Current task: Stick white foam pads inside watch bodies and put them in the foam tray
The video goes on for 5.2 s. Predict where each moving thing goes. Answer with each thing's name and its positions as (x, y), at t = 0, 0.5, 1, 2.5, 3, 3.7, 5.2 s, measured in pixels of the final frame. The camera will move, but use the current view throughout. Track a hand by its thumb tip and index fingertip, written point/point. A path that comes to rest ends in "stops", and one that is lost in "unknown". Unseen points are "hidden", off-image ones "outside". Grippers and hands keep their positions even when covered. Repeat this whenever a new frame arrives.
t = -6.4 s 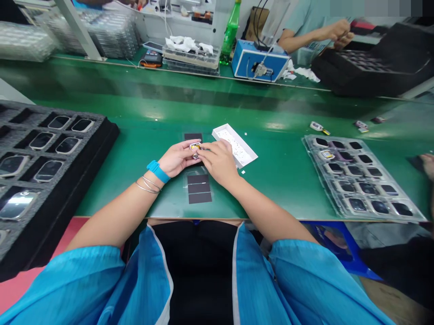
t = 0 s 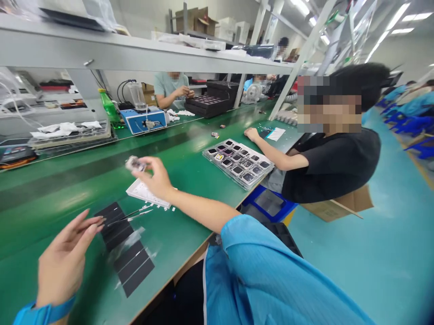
white watch body with battery: (135, 165) (99, 222) (104, 224) (104, 228) (98, 228) (112, 234) (112, 231)
right hand: (134, 172)/(138, 161) (106, 226)/(102, 225) (113, 226)/(114, 229) (119, 222)/(118, 224) (109, 238)/(111, 225) (107, 227)/(106, 218) (131, 225)/(132, 228)

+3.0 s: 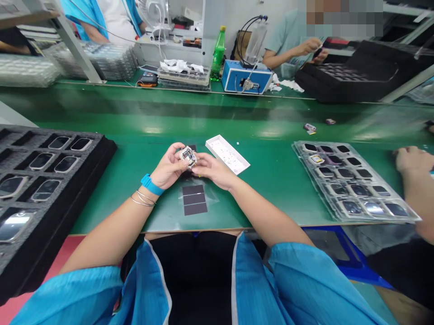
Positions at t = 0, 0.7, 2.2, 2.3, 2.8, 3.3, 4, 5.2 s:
white watch body with battery: (188, 157) (196, 168) (190, 165) (191, 165) (190, 165) (193, 171) (191, 171) (196, 166)
metal tweezers: hidden hidden (197, 159) (196, 159) (193, 157) (210, 164) (207, 168) (214, 160)
left hand: (191, 162)/(184, 148) (197, 171)/(196, 160) (192, 161)/(197, 159) (193, 161)/(197, 160) (193, 161)/(197, 158) (197, 165)/(197, 163) (198, 165)/(198, 164) (201, 171)/(202, 160)
right hand: (191, 169)/(193, 161) (199, 160)/(197, 153) (199, 169)/(198, 172) (198, 169)/(198, 172) (198, 167)/(198, 170) (199, 164)/(203, 166) (195, 170)/(199, 169) (200, 158)/(199, 158)

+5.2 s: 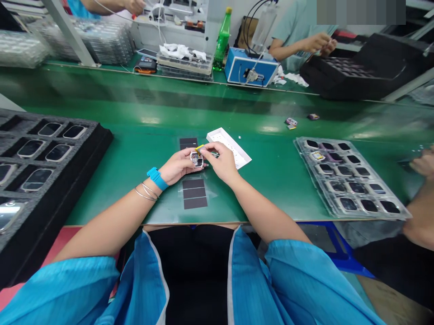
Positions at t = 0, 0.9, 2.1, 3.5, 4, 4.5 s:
white watch body with battery: (197, 159) (193, 156) (160, 137) hidden hidden hidden
purple watch body with battery: (291, 123) (291, 123) (291, 123) (280, 120) (277, 112) (267, 104)
metal tweezers: (214, 153) hidden (196, 152) (208, 152) stops
left hand: (202, 164)/(203, 153) (195, 154)/(198, 146) (170, 144)/(157, 126) unknown
right hand: (201, 150)/(200, 151) (196, 159)/(191, 158) (204, 150)/(205, 140) (275, 128)/(279, 121) (276, 118)/(278, 111) (257, 108)/(267, 98)

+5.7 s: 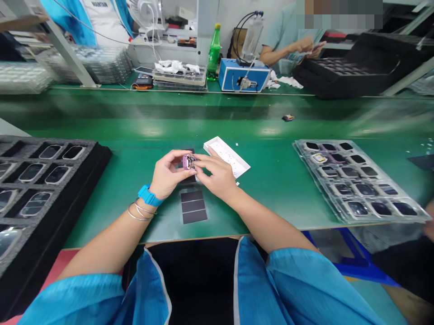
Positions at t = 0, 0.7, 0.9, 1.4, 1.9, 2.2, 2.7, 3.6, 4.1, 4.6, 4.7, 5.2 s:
purple watch body with battery: (189, 162) (187, 160) (189, 163) (191, 165) (191, 167) (188, 163) (193, 167) (197, 172) (193, 175) (183, 169) stops
metal tweezers: (205, 163) (205, 163) hidden hidden hidden hidden hidden hidden hidden (197, 164) stops
left hand: (198, 173)/(190, 154) (190, 162)/(191, 150) (192, 167)/(191, 150) (196, 171)/(189, 153) (195, 173)/(193, 158) (191, 167)/(186, 153) (194, 168)/(190, 159) (199, 173)/(199, 163) (200, 172)/(199, 167) (185, 164)/(185, 160) (186, 165)/(187, 162) (187, 165)/(188, 162)
right hand: (196, 166)/(190, 168) (229, 153)/(222, 151) (205, 158)/(201, 157) (196, 164)/(195, 169) (193, 165)/(193, 168) (191, 173)/(191, 156) (199, 160)/(199, 150) (197, 162)/(195, 155) (195, 165)/(190, 158) (197, 175)/(195, 178) stops

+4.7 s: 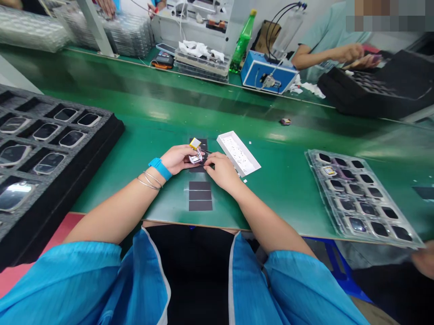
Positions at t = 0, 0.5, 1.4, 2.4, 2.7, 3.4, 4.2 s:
purple watch body with battery: (197, 158) (197, 158) (199, 164) (201, 163) (202, 159) (203, 156) (164, 135)
metal tweezers: (207, 155) (206, 154) (216, 161) (221, 156) hidden hidden (207, 155)
left hand: (199, 153)/(200, 150) (200, 153)/(201, 151) (205, 159)/(208, 157) (207, 165)/(211, 156) (201, 156)/(209, 151) (211, 157)/(209, 148) (175, 141)/(167, 129)
right hand: (205, 166)/(202, 168) (205, 166)/(204, 169) (204, 163)/(210, 158) (209, 152)/(209, 153) (206, 157)/(202, 161) (202, 162)/(202, 144) (219, 149)/(219, 141)

